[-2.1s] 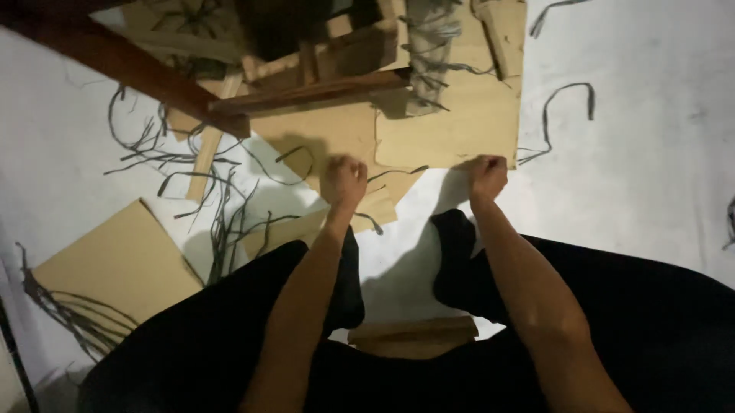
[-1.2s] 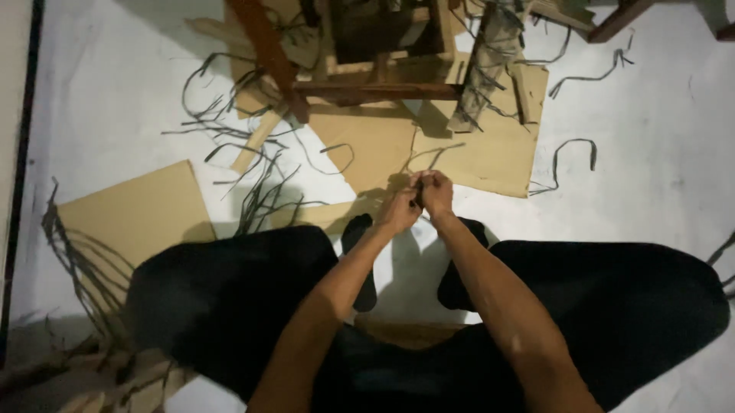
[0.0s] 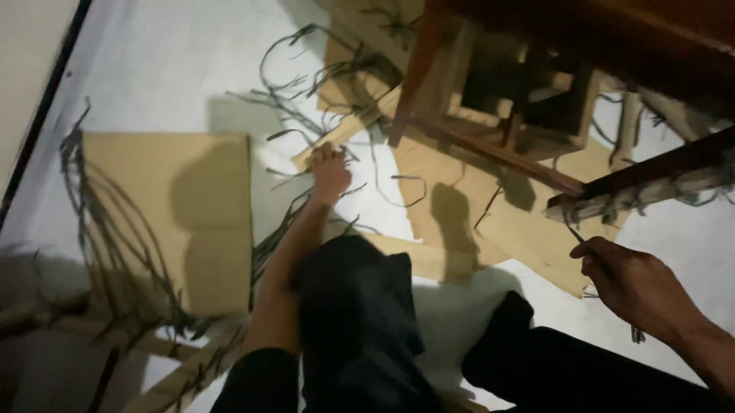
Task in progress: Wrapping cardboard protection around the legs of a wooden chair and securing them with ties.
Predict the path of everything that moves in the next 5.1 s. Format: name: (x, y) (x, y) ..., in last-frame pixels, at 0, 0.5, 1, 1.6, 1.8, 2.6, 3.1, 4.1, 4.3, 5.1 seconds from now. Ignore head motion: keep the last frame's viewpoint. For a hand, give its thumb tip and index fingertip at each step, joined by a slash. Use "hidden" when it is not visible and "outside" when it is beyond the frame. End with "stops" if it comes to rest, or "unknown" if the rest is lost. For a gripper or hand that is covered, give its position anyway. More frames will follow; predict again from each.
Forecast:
folded cardboard strip: (347, 127) (346, 155) (429, 190) (488, 165) (498, 160) (503, 146) (501, 145) (504, 146) (510, 146) (506, 139)
dark raffia tie: (586, 245) (579, 262) (484, 232) (498, 215) (513, 213) (534, 199) (489, 153) (491, 134) (501, 127) (497, 114)
left hand: (343, 170)/(338, 152) (330, 149)/(343, 144) (426, 184)/(444, 167) (432, 188)/(429, 176) (443, 158)/(449, 143) (461, 138)/(489, 120) (486, 146)/(495, 129) (498, 120)/(492, 120) (501, 129)/(503, 123) (485, 128)/(480, 126)
right hand: (584, 267)/(581, 257) (512, 212)/(507, 204) (448, 200)/(443, 189) (498, 175)/(500, 177) (532, 166)/(532, 181) (555, 179)/(549, 182) (483, 154)/(479, 154) (480, 153)/(460, 163) (484, 157)/(470, 168) (560, 93)/(551, 95)

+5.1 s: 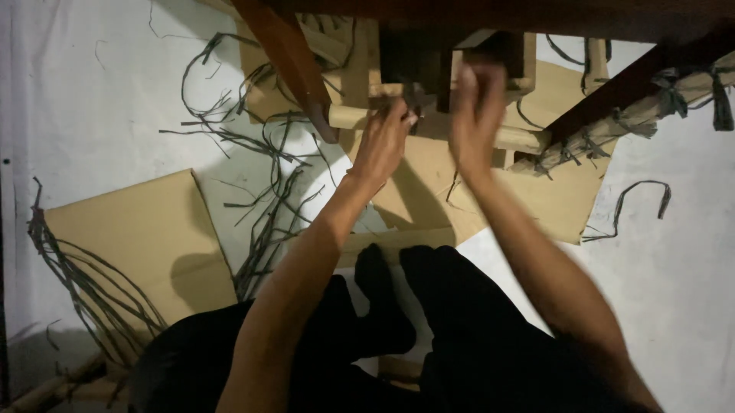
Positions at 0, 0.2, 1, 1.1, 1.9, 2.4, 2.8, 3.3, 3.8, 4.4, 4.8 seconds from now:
dark raffia tie: (413, 106) (413, 106) (407, 126) (408, 124) (404, 134) (423, 121) (418, 125) (398, 119) (399, 128) (419, 116) (412, 119)
left hand: (409, 120)/(403, 119) (412, 112)/(406, 112) (404, 141)/(400, 143) (404, 137)/(400, 141) (404, 139)/(401, 143) (404, 150)/(401, 149) (397, 162)/(395, 160) (385, 123)/(388, 114) (398, 127)/(394, 127) (392, 135)/(394, 142) (396, 137)/(401, 135)
right hand: (468, 72)/(463, 74) (422, 160)/(417, 151) (400, 182)/(398, 164) (403, 182)/(399, 167) (425, 137)/(410, 128) (425, 82)/(433, 75) (423, 92)/(419, 95) (401, 125)/(406, 126) (431, 134)/(417, 125) (426, 95)/(440, 107) (416, 104)/(424, 98)

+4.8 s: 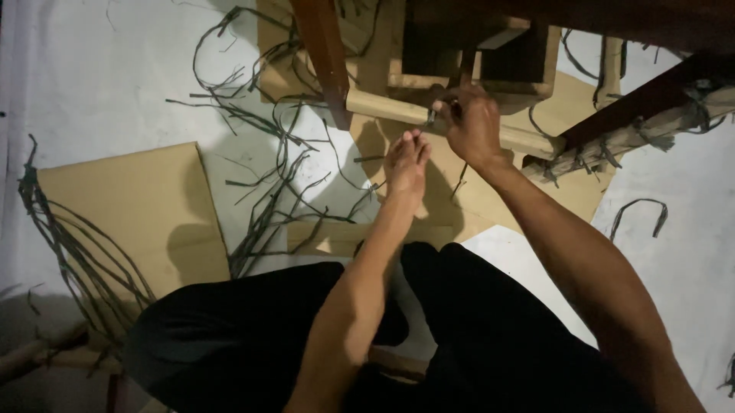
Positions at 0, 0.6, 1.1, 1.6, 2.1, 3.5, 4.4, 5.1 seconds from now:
left hand: (411, 134)/(415, 133) (426, 122)/(421, 109) (418, 117)/(418, 114) (424, 133)/(420, 130) (425, 114)/(415, 108) (428, 122)/(419, 118) (424, 115)/(423, 110) (344, 161)/(329, 144)
right hand: (439, 103)/(447, 98) (426, 95)/(431, 92) (432, 114)/(432, 111) (431, 111)/(433, 107) (427, 118)/(431, 117) (438, 128)/(442, 110) (446, 123)/(448, 119) (452, 131)/(462, 114)

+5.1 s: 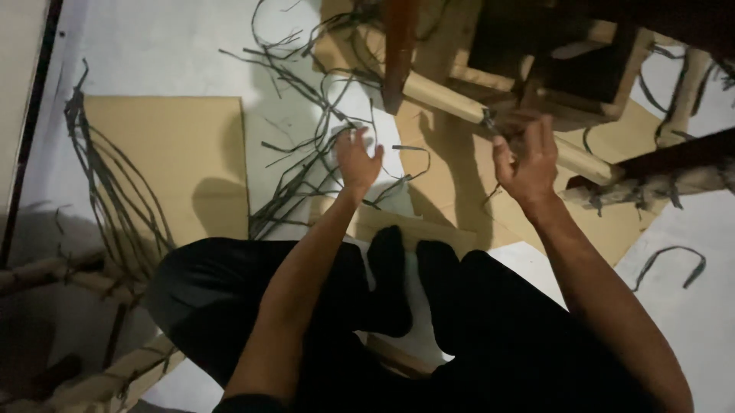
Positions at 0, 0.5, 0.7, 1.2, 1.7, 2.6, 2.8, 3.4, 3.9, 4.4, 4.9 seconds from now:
dark raffia tie: (349, 119) (338, 116) (334, 119) (399, 192) (427, 167) (451, 110) (442, 115) (442, 103) (451, 98) (443, 103) (451, 97)
left hand: (381, 148)/(370, 129) (354, 138)/(349, 130) (351, 140)/(336, 119) (403, 210)/(403, 196) (401, 153)/(401, 133) (460, 73)/(457, 76) (440, 121)/(436, 127) (444, 113)/(443, 114) (439, 119)/(431, 116) (450, 116)/(442, 96) (448, 98)/(451, 98)
right hand: (500, 135)/(514, 121) (503, 135)/(514, 127) (503, 136)/(513, 128) (427, 202)/(417, 177) (455, 181)/(448, 180) (442, 148)/(432, 152) (419, 169)/(415, 164) (454, 116)/(448, 99) (476, 74)/(465, 66) (452, 85)/(452, 77) (452, 102)/(458, 96)

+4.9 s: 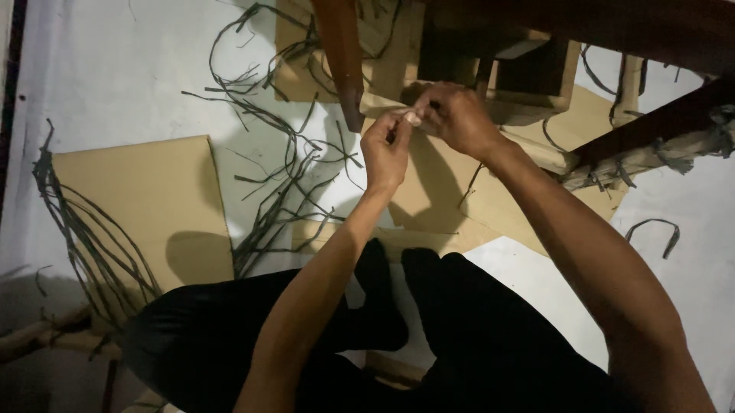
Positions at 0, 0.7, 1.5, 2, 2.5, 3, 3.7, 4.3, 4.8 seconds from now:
dark raffia tie: (412, 115) (427, 105) (420, 121) (418, 118) (419, 112) (420, 114) (422, 101) stops
left hand: (410, 116)/(413, 113) (424, 102)/(414, 102) (417, 130)/(412, 126) (408, 123)/(414, 126) (391, 138)/(396, 134) (386, 137)/(394, 137) (419, 87)/(415, 87) (395, 107)/(403, 96) (419, 110)/(412, 87)
right hand: (416, 117)/(420, 110) (427, 122)/(424, 119) (430, 130)/(423, 119) (441, 124)/(428, 118) (444, 91)/(455, 90) (431, 95)/(441, 98) (425, 115)/(414, 98) (420, 101)/(421, 107) (426, 115)/(425, 104)

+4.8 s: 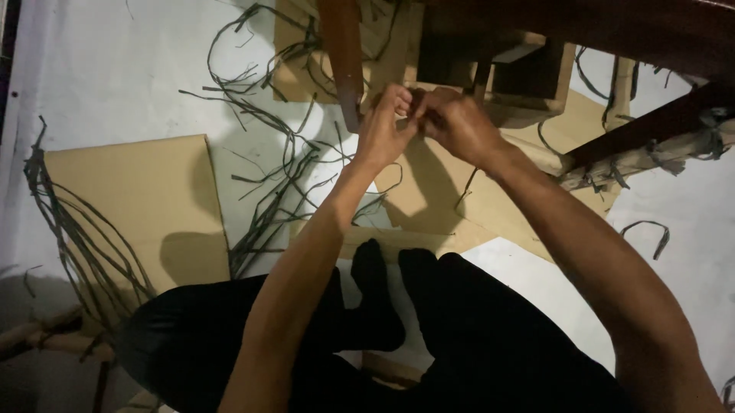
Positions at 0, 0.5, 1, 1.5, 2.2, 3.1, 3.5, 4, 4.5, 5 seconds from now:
dark raffia tie: (413, 115) (422, 116) (418, 114) (436, 139) stops
dark raffia tie: (367, 203) (367, 203) (367, 203) (367, 203) (367, 203) (367, 203) (367, 203) (373, 190) (447, 183) (443, 205)
left hand: (416, 120)/(408, 98) (414, 110)/(417, 101) (412, 106)/(404, 102) (413, 172)/(413, 158) outside (469, 352)/(462, 342) (370, 193)/(377, 189) (369, 201)/(368, 194) (443, 211)/(445, 195) (440, 214)/(445, 211)
right hand: (423, 125)/(421, 115) (429, 112)/(430, 105) (436, 128)/(434, 119) (520, 199)/(519, 187) (525, 280)/(525, 254) (498, 297)/(503, 280) (489, 301)/(492, 277) (488, 305)/(486, 280) (485, 244)/(479, 232) (453, 201)/(439, 195)

